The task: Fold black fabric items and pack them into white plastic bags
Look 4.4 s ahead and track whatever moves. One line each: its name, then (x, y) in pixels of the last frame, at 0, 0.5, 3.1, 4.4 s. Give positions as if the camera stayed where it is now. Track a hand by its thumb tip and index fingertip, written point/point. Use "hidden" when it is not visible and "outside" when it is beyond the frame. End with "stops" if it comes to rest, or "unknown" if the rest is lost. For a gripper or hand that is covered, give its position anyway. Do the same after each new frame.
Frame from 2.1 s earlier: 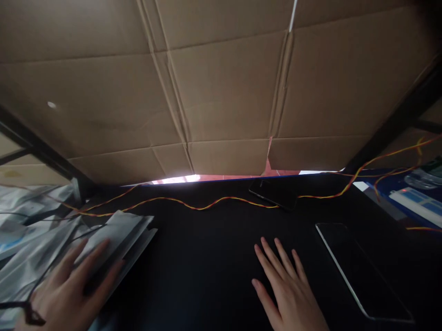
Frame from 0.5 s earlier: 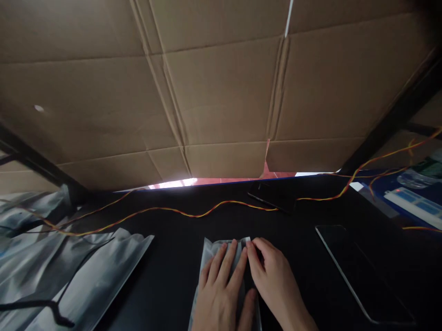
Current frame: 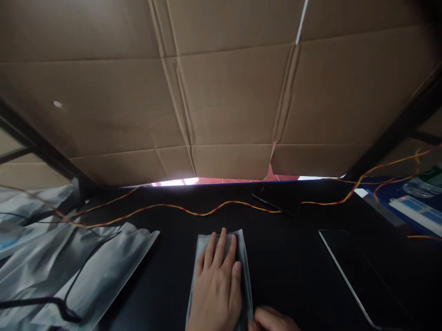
frosted white plastic bag with logo: (221, 283) (224, 282) (118, 268) (118, 268)
black fabric item: hidden (244, 278) (255, 275) (261, 273)
left hand: (230, 262)/(235, 237) (215, 289)/(220, 257) (228, 301)/(230, 281) (233, 298)/(246, 286)

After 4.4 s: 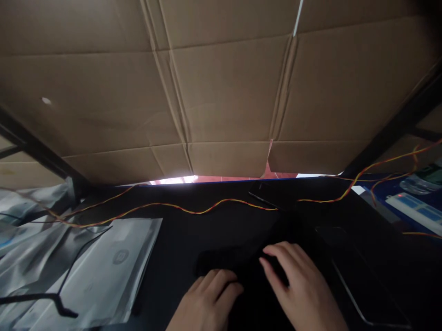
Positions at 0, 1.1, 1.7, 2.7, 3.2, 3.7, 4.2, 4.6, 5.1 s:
black fabric item: (256, 271) (236, 270) (242, 265) (241, 279) (234, 279) (258, 279) (232, 272) stops
left hand: (228, 297)/(241, 285) (224, 286)/(227, 247) (200, 230)/(209, 217) (200, 315)/(210, 287) (191, 269)/(206, 250) (217, 269)/(229, 250) (227, 271)/(231, 244) (220, 266)/(226, 240) (208, 263)/(217, 243)
right hand: (268, 258)/(264, 248) (249, 260)/(241, 233) (275, 224)/(269, 216) (292, 313)/(280, 283) (267, 266)/(266, 256) (309, 277)/(321, 255) (255, 280)/(246, 263) (240, 273)/(232, 247) (249, 256)/(246, 234)

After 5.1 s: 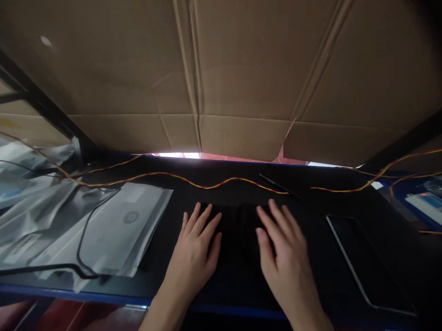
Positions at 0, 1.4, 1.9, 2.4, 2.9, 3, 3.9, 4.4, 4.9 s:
frosted white plastic bag with logo: (120, 230) (120, 230) (120, 230) (187, 231) (201, 223) (200, 223) (206, 222) (200, 241) (202, 237)
black fabric item: (236, 244) (244, 239) (244, 240) (252, 250) (281, 258) (289, 259) (242, 244) (234, 256) (232, 256)
left hand: (215, 232)/(225, 216) (230, 244)/(237, 215) (171, 232)/(166, 209) (197, 247)/(203, 248) (200, 251)/(220, 222) (198, 254)/(222, 221) (207, 246)/(227, 213) (214, 255)/(226, 223) (218, 257)/(227, 222)
right hand: (258, 231)/(256, 210) (234, 248)/(227, 219) (242, 260)/(229, 233) (240, 285)/(234, 248) unknown

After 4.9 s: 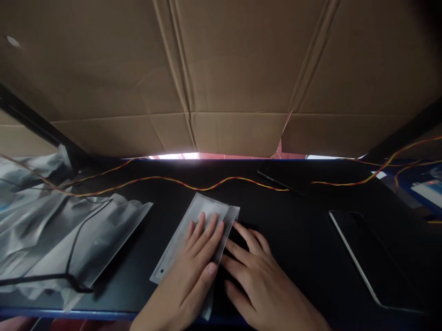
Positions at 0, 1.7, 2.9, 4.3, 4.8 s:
frosted white plastic bag with logo: (196, 246) (194, 266) (206, 252) (223, 265) (214, 240)
left hand: (216, 266)/(223, 227) (209, 274)/(216, 222) (222, 310)/(228, 302) unknown
right hand: (231, 278)/(209, 250) (186, 288)/(175, 264) (241, 295)/(248, 247) (261, 212)/(244, 215) (250, 213)/(236, 206)

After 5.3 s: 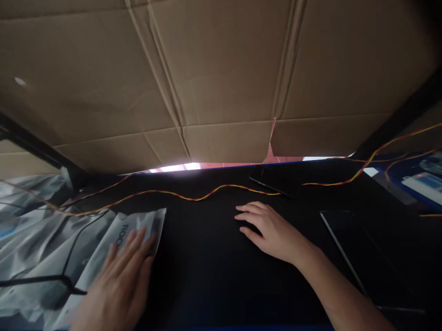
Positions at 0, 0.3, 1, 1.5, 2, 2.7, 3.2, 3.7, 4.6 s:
frosted white plastic bag with logo: (124, 259) (129, 259) (126, 260) (199, 274) (209, 275) (223, 284) (221, 286) (214, 288) (146, 274)
left hand: (153, 263)/(161, 233) (235, 259)/(232, 226) (160, 255)/(152, 227) (235, 297)/(218, 249) outside/(219, 286) (261, 300)/(248, 246) (234, 264)/(240, 235) (221, 263)/(227, 233) (155, 260)/(164, 238)
right hand: (243, 227)/(235, 219) (244, 258)/(234, 227) (240, 257)/(236, 229) (244, 257)/(238, 231) (253, 259)/(243, 242) (252, 229)/(252, 240) (250, 254)/(253, 268) (263, 286)/(249, 280) (287, 245)/(291, 221)

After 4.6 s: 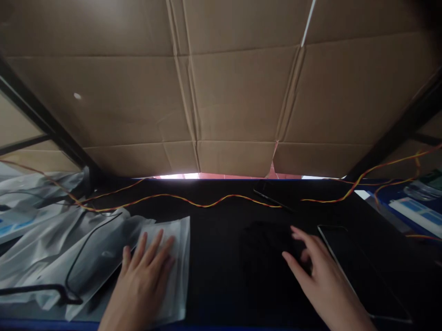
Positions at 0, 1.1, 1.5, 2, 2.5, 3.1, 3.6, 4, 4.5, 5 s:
black fabric item: (273, 259) (258, 275) (251, 279) (262, 276) (249, 272) (246, 271) (241, 270) (242, 263) (246, 258) (241, 261)
left hand: (164, 260)/(173, 240) (209, 279)/(224, 284) (208, 288)/(228, 270) (224, 294)/(235, 273) (224, 302)/(228, 245) (223, 252)/(227, 226) (221, 322)/(235, 244) (231, 261)/(230, 227) (220, 263)/(224, 226) (193, 277)/(206, 259)
right hand: (290, 250)/(292, 230) (298, 272)/(290, 260) (289, 299)/(285, 266) (318, 266)/(309, 253) (268, 244)/(264, 223) (266, 313)/(246, 251) (249, 266)/(241, 234) (249, 241)/(245, 218) (271, 261)/(258, 237) (277, 276)/(268, 270)

